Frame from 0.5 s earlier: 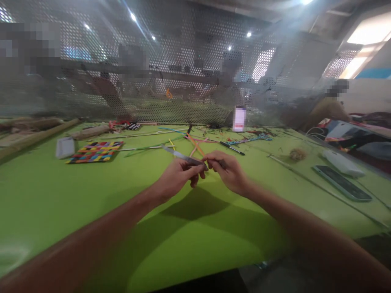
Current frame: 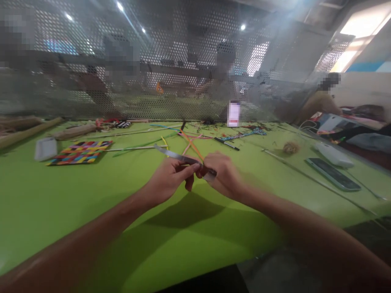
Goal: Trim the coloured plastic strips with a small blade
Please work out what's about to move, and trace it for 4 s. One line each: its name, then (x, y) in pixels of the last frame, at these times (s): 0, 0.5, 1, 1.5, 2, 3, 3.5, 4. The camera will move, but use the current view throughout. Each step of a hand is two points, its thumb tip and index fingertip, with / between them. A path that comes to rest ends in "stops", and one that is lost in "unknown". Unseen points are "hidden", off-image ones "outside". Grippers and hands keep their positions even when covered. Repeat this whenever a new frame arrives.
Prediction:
left hand: (202, 167)/(201, 176) (205, 172)/(207, 181) (205, 173)/(206, 183) stops

